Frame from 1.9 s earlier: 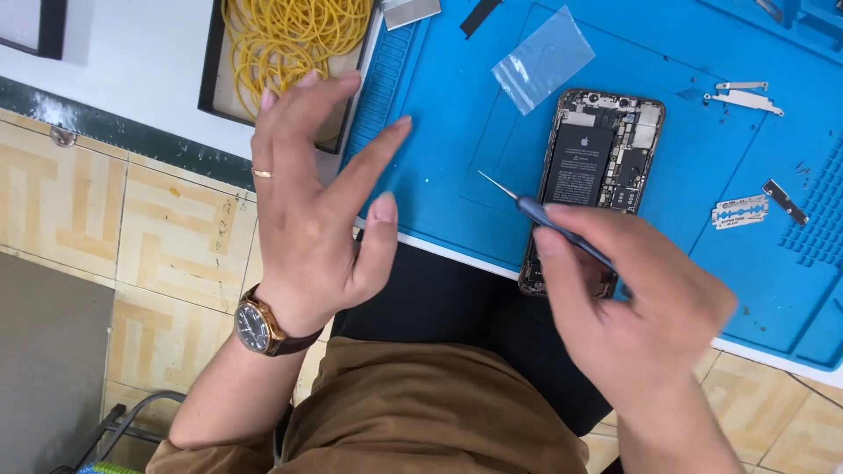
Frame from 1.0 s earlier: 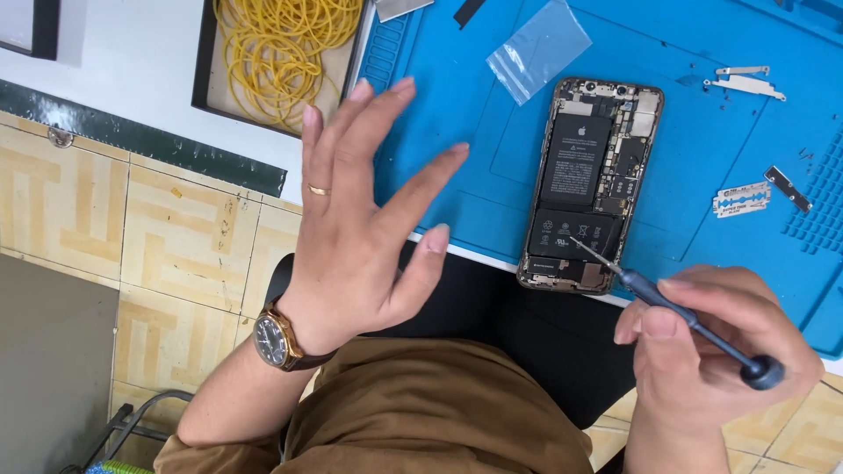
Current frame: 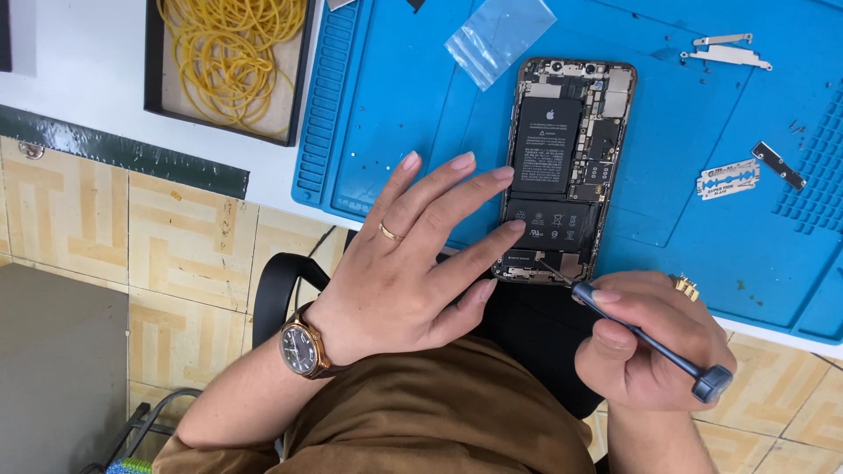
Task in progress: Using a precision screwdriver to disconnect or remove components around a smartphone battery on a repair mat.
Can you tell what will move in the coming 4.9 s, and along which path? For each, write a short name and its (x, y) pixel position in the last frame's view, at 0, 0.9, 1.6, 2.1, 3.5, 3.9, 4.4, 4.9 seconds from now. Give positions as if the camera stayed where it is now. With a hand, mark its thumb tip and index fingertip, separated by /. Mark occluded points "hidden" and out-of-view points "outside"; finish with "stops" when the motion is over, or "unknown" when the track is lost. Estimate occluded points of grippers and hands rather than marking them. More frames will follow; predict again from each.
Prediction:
blue precision screwdriver: (639, 333) (616, 346) (635, 364) (637, 338) (648, 336) (689, 361) (593, 271) (582, 261)
left hand: (490, 272)/(518, 231) (495, 265)/(519, 236) (498, 266)/(520, 239) (500, 263)/(518, 239) (530, 242)/(562, 201) (527, 243)/(563, 180) (523, 247)/(542, 176) (475, 260)/(519, 173)
right hand: (613, 326)/(621, 298) (583, 338)/(594, 309) (602, 354)/(609, 328) (617, 331)/(621, 302) (629, 329)/(626, 297) (679, 360)/(660, 328) (556, 266)/(566, 252) (559, 257)/(568, 248)

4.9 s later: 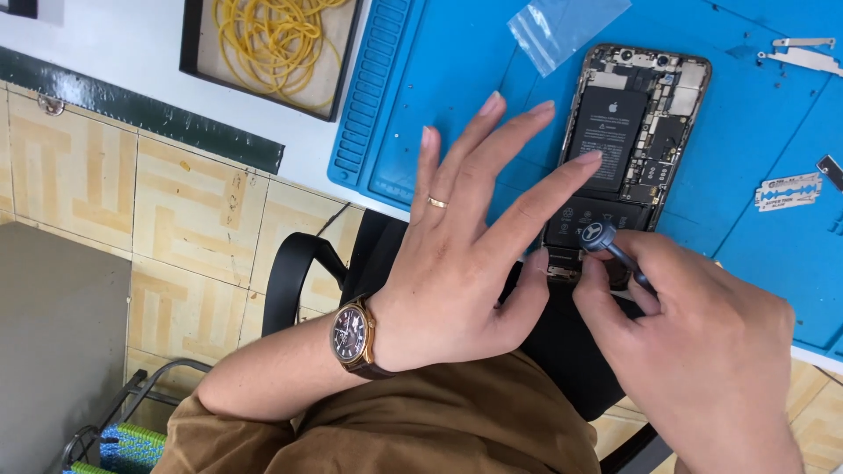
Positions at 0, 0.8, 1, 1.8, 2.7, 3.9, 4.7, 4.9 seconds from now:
blue precision screwdriver: (628, 263) (650, 256) (652, 261) (637, 260) (663, 272) (642, 278) (751, 341) (687, 352)
left hand: (521, 255)/(588, 165) (495, 262)/(581, 183) (500, 259)/(575, 191) (520, 260)/(574, 212) (519, 249)/(576, 207) (515, 241)/(573, 205) (537, 257)/(588, 205) (528, 260)/(591, 206)
right hand: (602, 257)/(613, 249) (618, 260)/(628, 252) (614, 261)/(631, 252) (605, 254)/(628, 249) (619, 262)/(636, 249) (620, 264)/(632, 244) (765, 359)/(746, 315) (687, 342)/(659, 312)

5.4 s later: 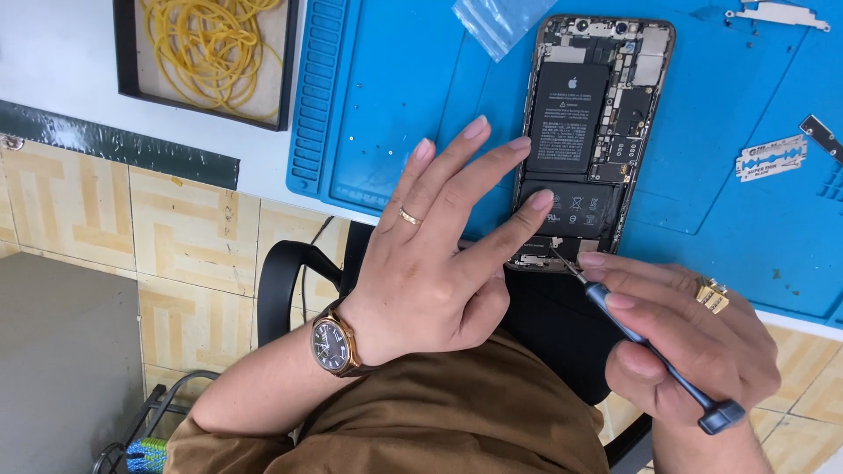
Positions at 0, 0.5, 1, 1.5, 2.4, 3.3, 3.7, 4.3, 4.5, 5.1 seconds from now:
left hand: (490, 257)/(552, 199) (490, 259)/(552, 201) (490, 258)/(553, 201) (492, 256)/(551, 203) (521, 234)/(547, 221) (547, 277)/(548, 253) (537, 234)/(566, 189) (548, 224)/(566, 187) (549, 225)/(568, 176) (538, 222)/(569, 176)

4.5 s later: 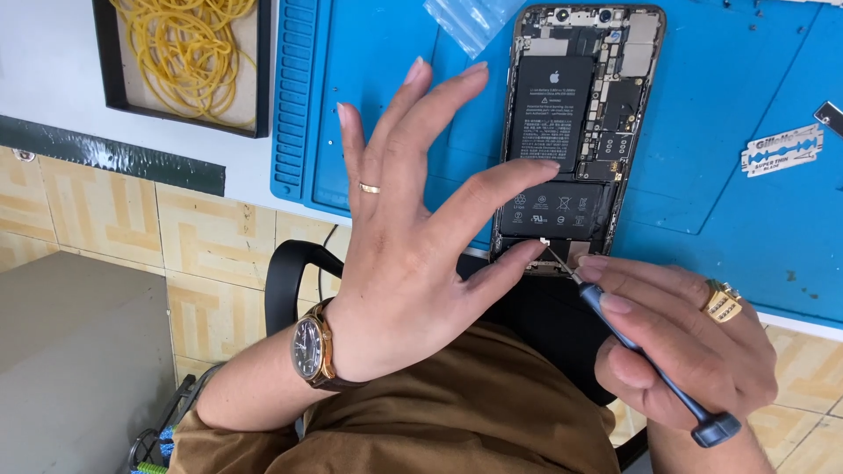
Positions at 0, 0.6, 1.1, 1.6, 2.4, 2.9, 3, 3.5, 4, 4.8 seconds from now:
blue precision screwdriver: (636, 349) (636, 349) (636, 351) (646, 350) (677, 350) (670, 351) (657, 356) (673, 340) (655, 350) (602, 295)
left hand: (533, 228)/(548, 178) (521, 225)/(549, 177) (524, 224)/(545, 179) (518, 230)/(543, 187) (475, 227)/(536, 216) (479, 234)/(528, 217) (479, 234)/(528, 219) (481, 235)/(520, 222) stops
right hand: (623, 345)/(604, 298) (618, 352)/(606, 300) (617, 352)/(608, 301) (646, 348)/(615, 297) (667, 336)/(644, 305) (654, 330)/(638, 305) (626, 351)/(629, 307) (643, 341)/(633, 291) (602, 342)/(614, 299) (605, 347)/(602, 278)

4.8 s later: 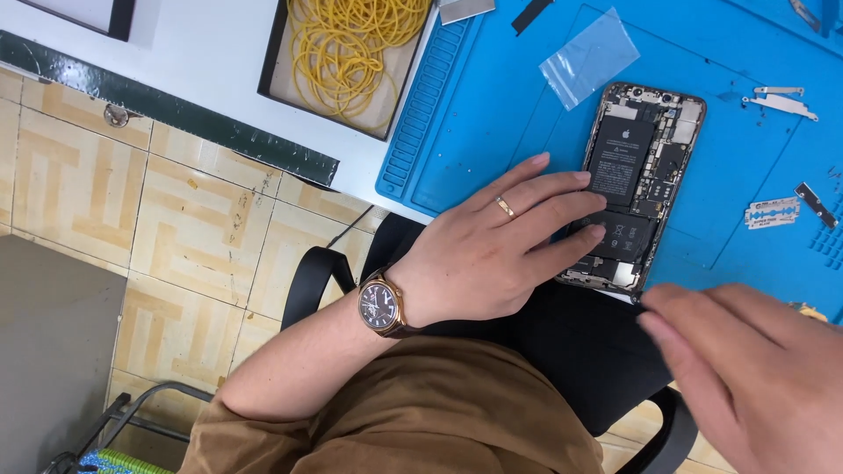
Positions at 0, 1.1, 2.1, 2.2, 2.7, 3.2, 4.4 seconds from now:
blue precision screwdriver: (641, 303) (680, 307) (649, 289) (731, 323) (745, 345) (756, 345) (735, 336)
left hand: (557, 234)/(596, 231) (333, 190)/(392, 199) (456, 214)/(493, 177) (450, 219)/(494, 173) (496, 237)/(534, 209) (487, 227)/(522, 197) (435, 186)/(468, 146)
right hand: (643, 347)/(642, 289) (649, 333)/(655, 289) (619, 270)/(654, 265) (696, 304)/(725, 294) (732, 333)/(746, 324) (739, 334)/(746, 323) (703, 324)/(725, 309)

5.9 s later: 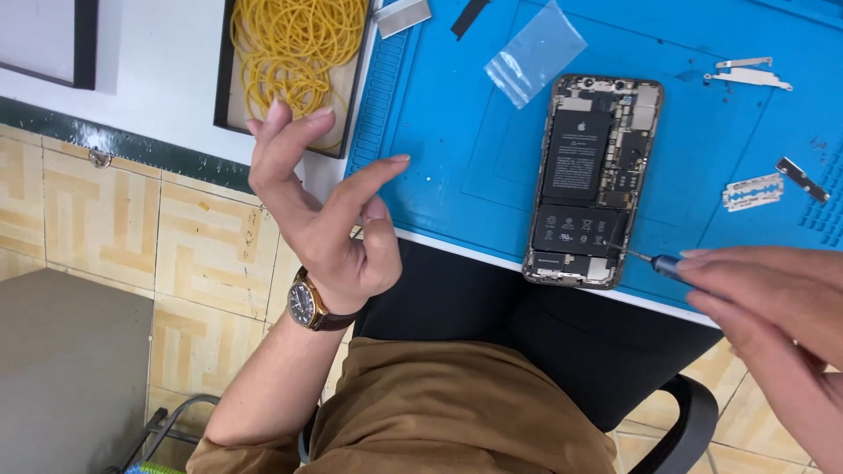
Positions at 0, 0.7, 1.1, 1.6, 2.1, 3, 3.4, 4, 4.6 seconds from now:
blue precision screwdriver: (698, 279) (544, 227) (547, 229) (545, 230) (760, 352) (658, 290) (671, 327) (741, 336) (728, 338)
thin bent metal bracket: (562, 275) (562, 275) (562, 275) (562, 275) (562, 275) (560, 278) (556, 304) (414, 95) (407, 88)
left hand: (370, 200)/(407, 163) (424, 229)/(456, 174) (427, 233)/(458, 175) (430, 232)/(460, 179) (427, 226)/(458, 165) (430, 224)/(455, 149) (549, 315)/(538, 286) (375, 72)/(377, 111) (365, 59)/(341, 93)
right hand: (700, 315)/(671, 267) (515, 219)/(528, 207) (519, 219)/(531, 207) (511, 219)/(525, 207) (779, 339)/(763, 331) (603, 288)/(616, 279) (602, 310)/(621, 300) (654, 297)/(679, 269) (677, 309)/(653, 293)

